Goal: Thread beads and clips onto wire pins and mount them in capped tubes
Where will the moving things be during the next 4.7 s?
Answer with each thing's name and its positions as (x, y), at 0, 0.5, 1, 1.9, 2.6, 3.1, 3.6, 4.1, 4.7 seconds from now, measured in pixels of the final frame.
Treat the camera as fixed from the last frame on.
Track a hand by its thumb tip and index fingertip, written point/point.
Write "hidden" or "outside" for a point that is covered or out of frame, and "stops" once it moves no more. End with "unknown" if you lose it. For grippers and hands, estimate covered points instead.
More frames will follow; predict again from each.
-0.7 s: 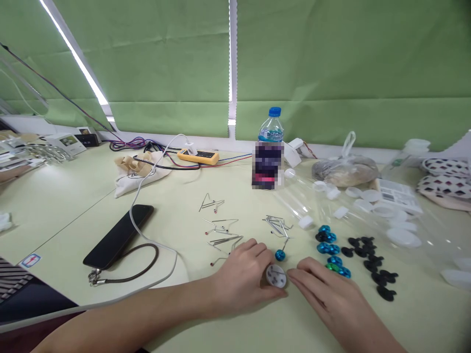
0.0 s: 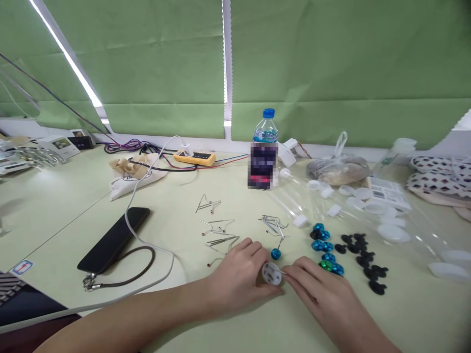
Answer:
blue bead piece on a bent wire pin: (276, 253) (276, 253) (276, 253) (276, 251) (268, 259) (271, 260) (271, 262) (272, 265) (270, 269)
thin straight metal rod: (279, 273) (278, 274) (284, 263) (304, 246) (293, 266) (288, 265) (288, 267) (286, 275) (287, 278)
white cap with gray paste: (272, 274) (272, 272) (272, 276) (279, 282) stops
left hand: (283, 294)/(269, 274) (285, 293)/(268, 272) (287, 305)/(268, 276) (276, 258)/(280, 256) (283, 277)/(274, 262) (282, 276)/(281, 264) (282, 276)/(283, 270) (276, 263)/(284, 262) (282, 284)/(281, 273)
right hand: (295, 277)/(285, 283) (287, 271)/(288, 287) (291, 262)/(292, 274) (313, 251)/(310, 262) (313, 274)/(302, 270) (306, 275)/(298, 275) (322, 288)/(297, 275) (328, 316)/(289, 283) outside/(285, 287)

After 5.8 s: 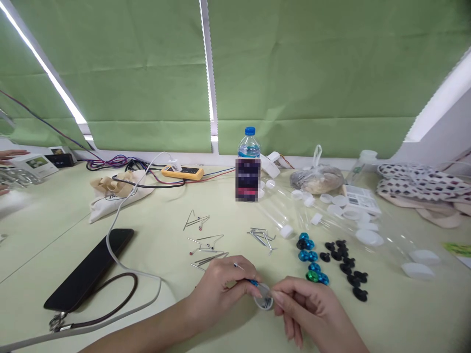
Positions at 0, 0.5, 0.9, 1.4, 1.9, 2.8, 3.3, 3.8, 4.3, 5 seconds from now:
blue bead piece on a bent wire pin: (253, 282) (257, 285) (256, 285) (254, 283) (256, 283) (255, 270) (249, 274) (254, 275) (256, 279) (256, 284)
thin straight metal rod: (268, 293) (270, 291) (268, 289) (266, 288) (267, 287) (269, 276) (262, 282) (267, 283) (266, 287) (268, 288)
left hand: (262, 288)/(267, 293) (270, 296)/(267, 298) (268, 303)/(267, 290) (266, 294)/(268, 294) (268, 299)/(265, 289) (259, 277)/(265, 270) (265, 292)/(258, 278) (267, 298)/(259, 280) (268, 293)/(260, 284) (266, 297)/(258, 288)
right hand: (274, 289)/(276, 314) (306, 345)/(272, 308) unknown

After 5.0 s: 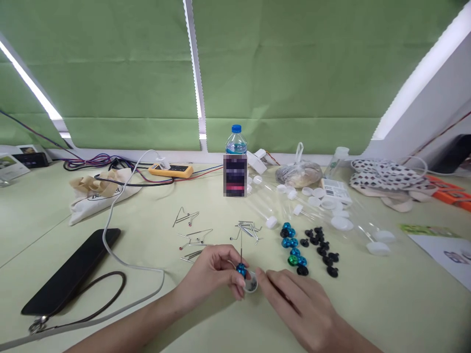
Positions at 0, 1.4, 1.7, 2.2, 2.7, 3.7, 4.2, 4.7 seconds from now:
blue bead piece on a bent wire pin: (241, 269) (242, 272) (241, 278) (240, 271) (240, 283) (244, 284) (237, 304) (239, 270)
thin straight metal rod: (252, 272) (252, 277) (251, 281) (250, 277) (251, 283) hidden hidden (251, 279)
left hand: (250, 279)/(243, 272) (250, 281)/(249, 276) (251, 280)/(247, 281) (252, 282)/(249, 279) (250, 278)/(247, 281) (254, 278)/(250, 281) (252, 298)/(248, 299) (251, 282)/(249, 283)
right hand: (274, 291)/(258, 273) (278, 295)/(259, 284) (272, 298)/(259, 297) (276, 298)/(257, 281) (269, 290)/(256, 288) unknown

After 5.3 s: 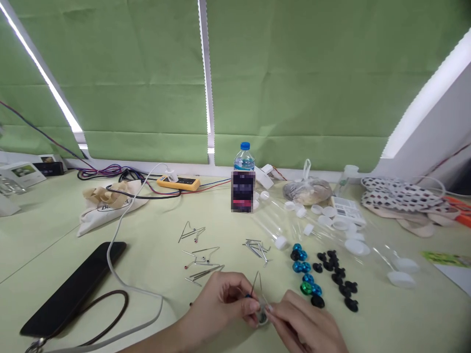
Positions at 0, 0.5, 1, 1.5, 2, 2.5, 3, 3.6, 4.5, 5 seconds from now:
blue bead piece on a bent wire pin: (251, 295) (251, 313) (248, 296) (246, 295) (245, 290) (243, 279) (234, 266) (240, 278) (238, 283) (238, 282)
thin straight metal rod: (263, 307) (262, 306) (261, 306) (261, 304) (261, 299) (260, 291) (264, 297) (266, 305) (264, 303) (264, 302)
left hand: (262, 304)/(254, 306) (264, 325)/(257, 323) (264, 308)/(260, 310) (261, 304)/(258, 308) (260, 302)/(256, 296) (254, 285)/(249, 284) (244, 271)/(243, 271) (243, 284)/(250, 276) (252, 311)/(252, 288) (250, 307)/(250, 286)

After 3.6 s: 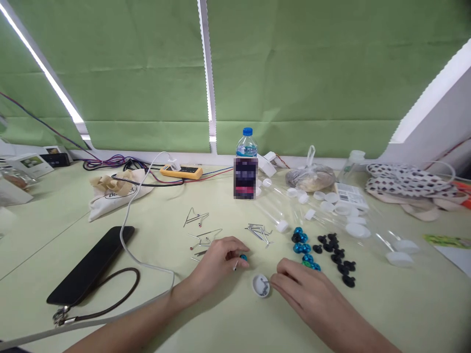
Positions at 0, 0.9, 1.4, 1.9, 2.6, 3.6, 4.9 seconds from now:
left hand: (246, 263)/(252, 256) (254, 286)/(255, 266) (253, 283)/(253, 264) (249, 278)/(249, 258) (248, 275)/(247, 262) (246, 272)/(245, 264) (246, 258)/(252, 256)
right hand: (284, 280)/(278, 292) (286, 280)/(276, 290) (284, 280)/(275, 288) (272, 272)/(270, 285) (273, 277)/(271, 291) (283, 282)/(277, 295) (275, 271)/(275, 287)

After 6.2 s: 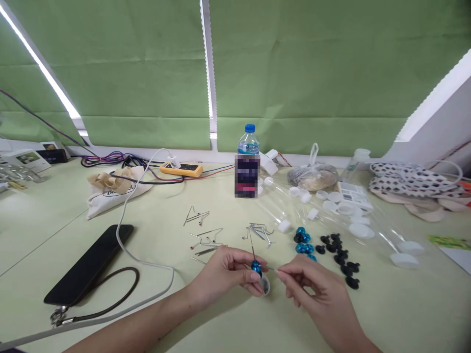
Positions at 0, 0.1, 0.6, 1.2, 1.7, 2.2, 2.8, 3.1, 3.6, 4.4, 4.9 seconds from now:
blue bead piece on a bent wire pin: (256, 266) (256, 266) (256, 268) (254, 270) (251, 272) (248, 261) (251, 269) (252, 270) (248, 265) (250, 273) (249, 269)
thin straight metal rod: (272, 269) (272, 269) (272, 271) (270, 278) (265, 278) (265, 266) (271, 279) (277, 274) (273, 275) (268, 277) (276, 278)
left hand: (265, 276)/(268, 268) (265, 277)/(268, 267) (266, 279)/(270, 273) (258, 280)/(264, 272) (259, 279)/(265, 278) (260, 272)/(258, 273) (263, 281)/(261, 276) (262, 280)/(263, 276) (262, 273)/(258, 274) (260, 281)/(263, 281) (262, 280)/(260, 279)
right hand: (281, 274)/(280, 284) (282, 275)/(280, 286) (283, 276)/(279, 283) (289, 289)/(276, 289) (270, 280)/(279, 299) (276, 277)/(267, 264) (282, 276)/(290, 304) (275, 269)/(282, 300) (291, 296)/(271, 275) (274, 279)/(268, 288) (278, 273)/(282, 305)

